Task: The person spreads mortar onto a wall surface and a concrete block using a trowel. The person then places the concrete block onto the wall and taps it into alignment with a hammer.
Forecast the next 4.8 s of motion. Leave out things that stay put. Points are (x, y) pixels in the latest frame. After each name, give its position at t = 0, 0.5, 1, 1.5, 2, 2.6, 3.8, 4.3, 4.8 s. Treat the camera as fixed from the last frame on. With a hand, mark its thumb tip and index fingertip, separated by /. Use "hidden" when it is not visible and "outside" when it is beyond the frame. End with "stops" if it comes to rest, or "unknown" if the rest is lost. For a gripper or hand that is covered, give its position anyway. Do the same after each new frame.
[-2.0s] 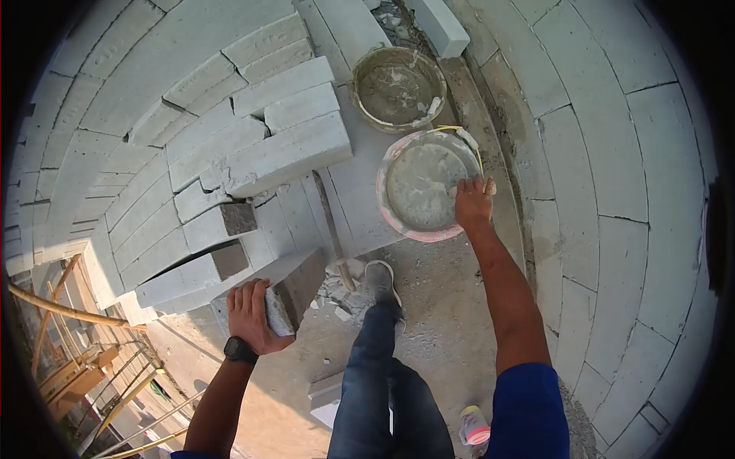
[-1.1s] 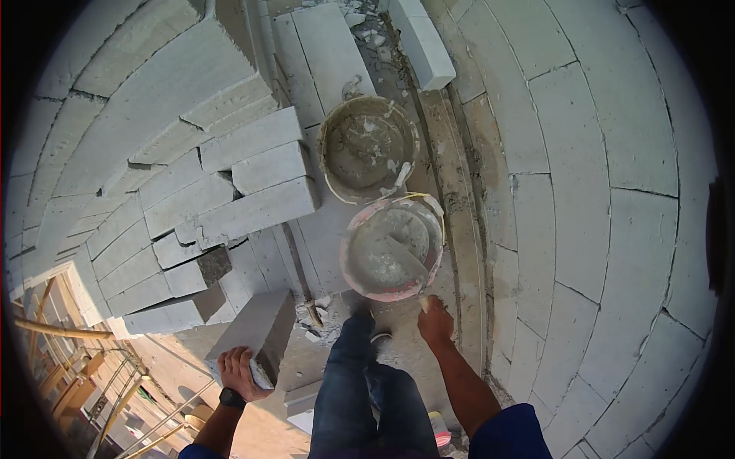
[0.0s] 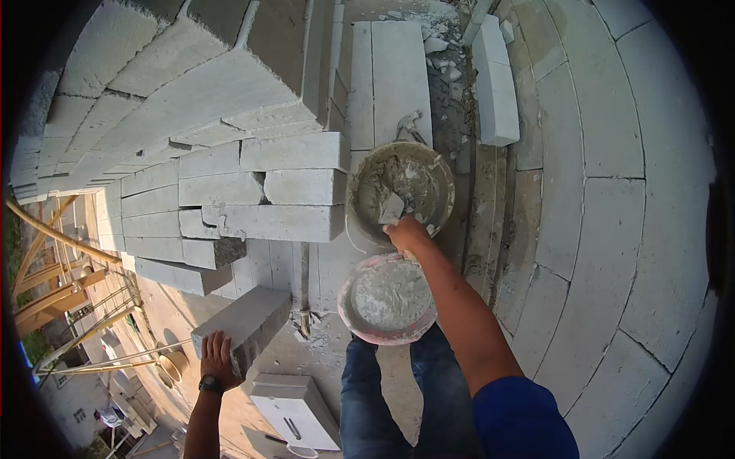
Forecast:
steel trowel with wooden handle: (392, 211) (407, 210) (414, 208) (439, 218) (412, 307) (422, 322) (498, 180) (495, 212) (493, 245)
left hand: (241, 373)/(226, 337) (301, 309)/(277, 276) (373, 243)/(349, 205) (361, 248)/(330, 201) (362, 248)/(331, 203) (362, 249)/(330, 203) (366, 249)/(325, 201) stops
right hand: (385, 228)/(397, 240) (410, 239)/(416, 248) (434, 243)/(440, 232) (440, 260)/(451, 250) (404, 340)/(418, 338) (419, 359)/(417, 362) (494, 204)/(499, 201) (498, 231)/(493, 237) (487, 269)/(494, 267)

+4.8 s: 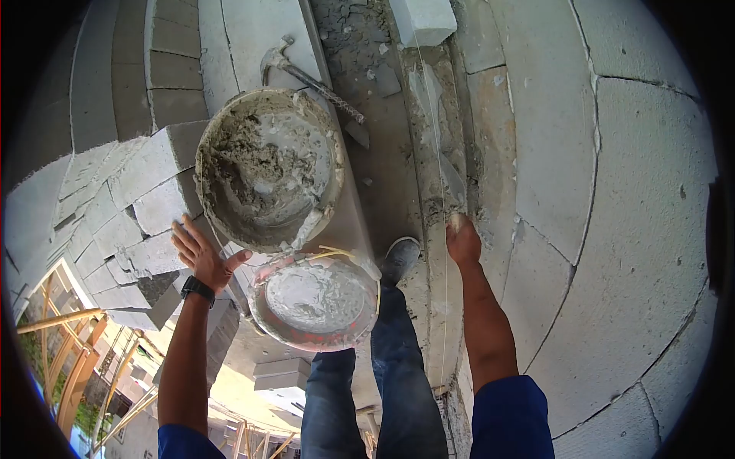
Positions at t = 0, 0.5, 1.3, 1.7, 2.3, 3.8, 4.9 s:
steel trowel with wooden handle: (452, 187) (417, 295) (352, 334) (473, 242) (455, 174) (277, 216) (444, 90)
right hand: (448, 224)/(459, 218) (403, 363)/(417, 346) (357, 390)/(361, 379) (461, 303)/(468, 292) (452, 211)/(463, 210) (290, 262)/(301, 256) (439, 123)/(450, 121)

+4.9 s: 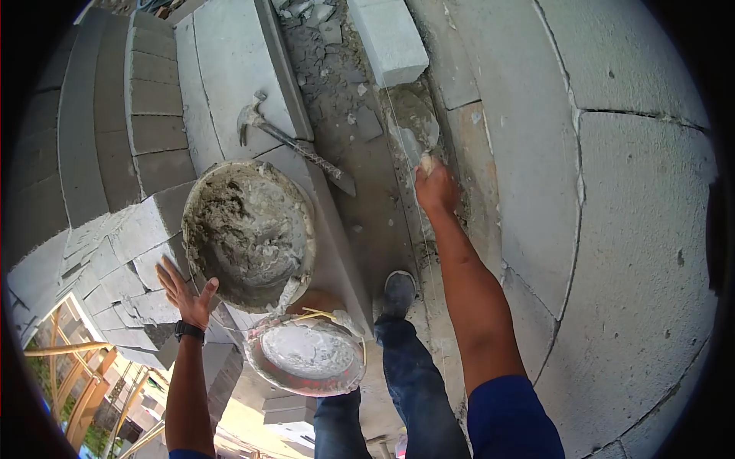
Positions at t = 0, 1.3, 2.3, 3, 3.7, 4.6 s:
steel trowel with wooden handle: (421, 133) (406, 114) (409, 123) (416, 121) (428, 177) (418, 144)
right hand: (419, 169)/(431, 165) (417, 135)/(430, 141) (420, 126)/(425, 141) (424, 125)/(428, 140) (436, 185)/(438, 204) (418, 164)/(424, 174)

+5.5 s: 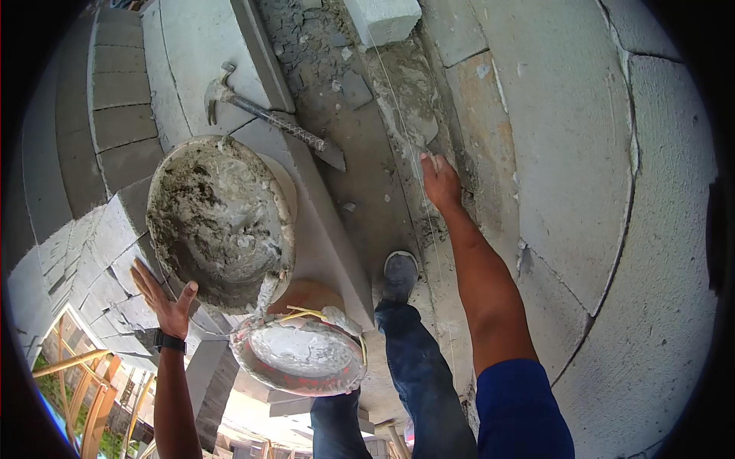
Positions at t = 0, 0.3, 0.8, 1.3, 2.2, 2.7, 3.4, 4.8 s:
steel trowel with wooden handle: (423, 131) (434, 180) (425, 172) (430, 177) (450, 215) (457, 213) (462, 223) (442, 188)
right hand: (422, 155)/(429, 165) (433, 208)/(439, 216) (425, 199)/(430, 210) (428, 210)/(434, 217) (447, 246)/(451, 252) (457, 253)/(462, 256) (450, 262)/(466, 253) (440, 238)/(450, 227)

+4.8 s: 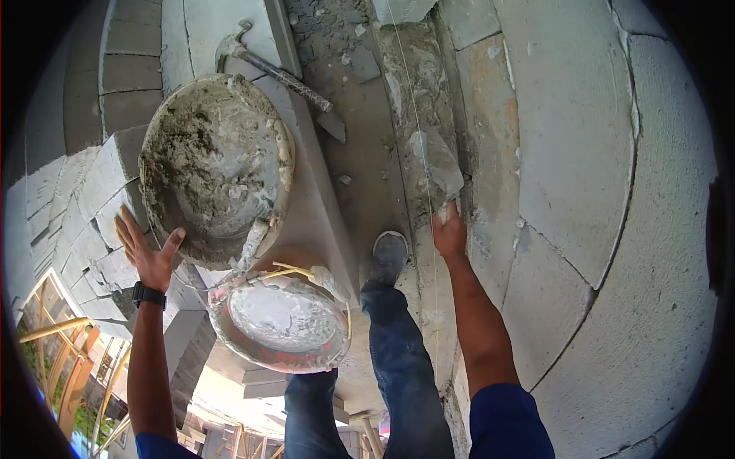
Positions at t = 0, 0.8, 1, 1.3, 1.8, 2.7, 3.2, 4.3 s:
steel trowel with wooden handle: (441, 168) (465, 166) (432, 203) (461, 210) (222, 168) (181, 228) (355, 244) (438, 129)
right hand: (435, 217)/(446, 207) (444, 204)/(459, 198) (434, 247)/(443, 234) (449, 254)/(460, 247) (276, 264)/(298, 237) (193, 279)/(216, 266) (373, 329)/(375, 317) (439, 160)/(441, 160)

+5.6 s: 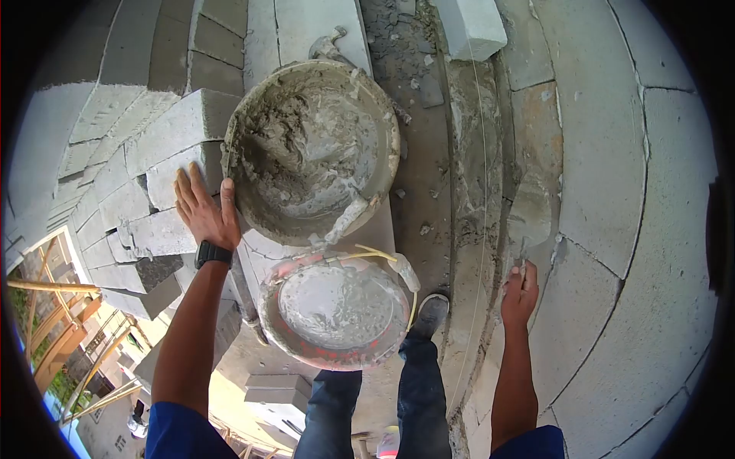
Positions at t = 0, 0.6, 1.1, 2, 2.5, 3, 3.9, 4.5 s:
steel trowel with wooden handle: (528, 220) (302, 138) (293, 166) (517, 239) (494, 235) (492, 242) (500, 231) (493, 230)
right hand: (514, 271)/(514, 265) (314, 173)/(334, 172) (329, 196)/(351, 195) (511, 281)/(511, 270) (484, 259)/(493, 253) (483, 270)/(492, 265) (483, 258)/(493, 256) (482, 260)/(490, 259)

